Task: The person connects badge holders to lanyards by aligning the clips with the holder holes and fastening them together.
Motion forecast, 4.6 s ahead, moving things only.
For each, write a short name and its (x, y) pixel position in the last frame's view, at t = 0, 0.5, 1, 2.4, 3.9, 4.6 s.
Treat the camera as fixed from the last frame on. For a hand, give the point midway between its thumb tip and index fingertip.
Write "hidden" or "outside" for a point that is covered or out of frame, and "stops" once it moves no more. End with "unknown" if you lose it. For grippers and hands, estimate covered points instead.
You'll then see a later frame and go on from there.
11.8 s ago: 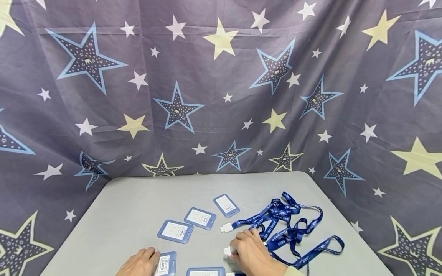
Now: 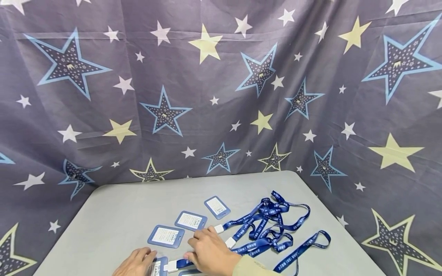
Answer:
right hand: (182, 249) (191, 244) (200, 241) (227, 233) (248, 245) (248, 242)

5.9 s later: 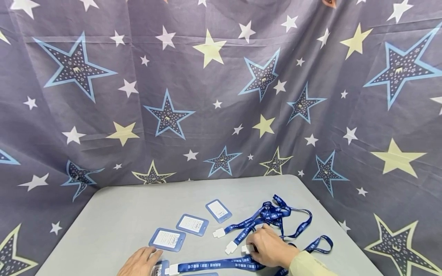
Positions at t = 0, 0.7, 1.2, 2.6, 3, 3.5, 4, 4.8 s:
blue lanyard with white clip: (289, 235) (286, 232) (284, 233) (281, 236) (280, 237) (277, 239) (276, 241) (274, 242)
left hand: (162, 267) (161, 268) (161, 268) (160, 246) (162, 244) (165, 242) stops
right hand: (247, 251) (239, 255) (234, 256) (228, 254) (226, 254) (221, 254) (218, 254) (216, 253)

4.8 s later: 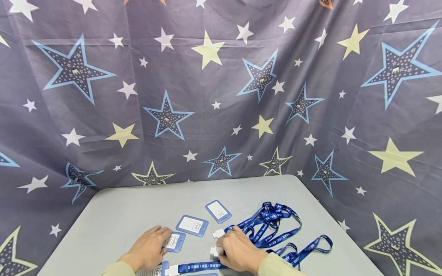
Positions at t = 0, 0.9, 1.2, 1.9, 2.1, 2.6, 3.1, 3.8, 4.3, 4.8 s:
blue lanyard with white clip: (274, 242) (272, 243) (271, 243) (267, 245) (266, 245) (264, 246) (262, 247) (260, 247) stops
right hand: (216, 254) (214, 253) (212, 252) (207, 251) (205, 250) (202, 249) (199, 249) (197, 249) (195, 247) (192, 246)

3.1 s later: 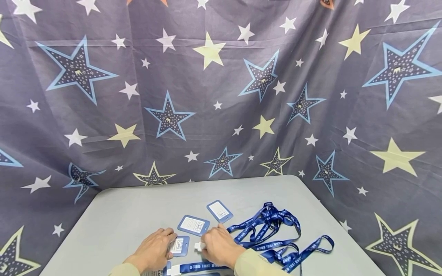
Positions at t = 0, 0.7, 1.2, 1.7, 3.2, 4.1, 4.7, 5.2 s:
right hand: (201, 249) (199, 248) (197, 246) (194, 246) stops

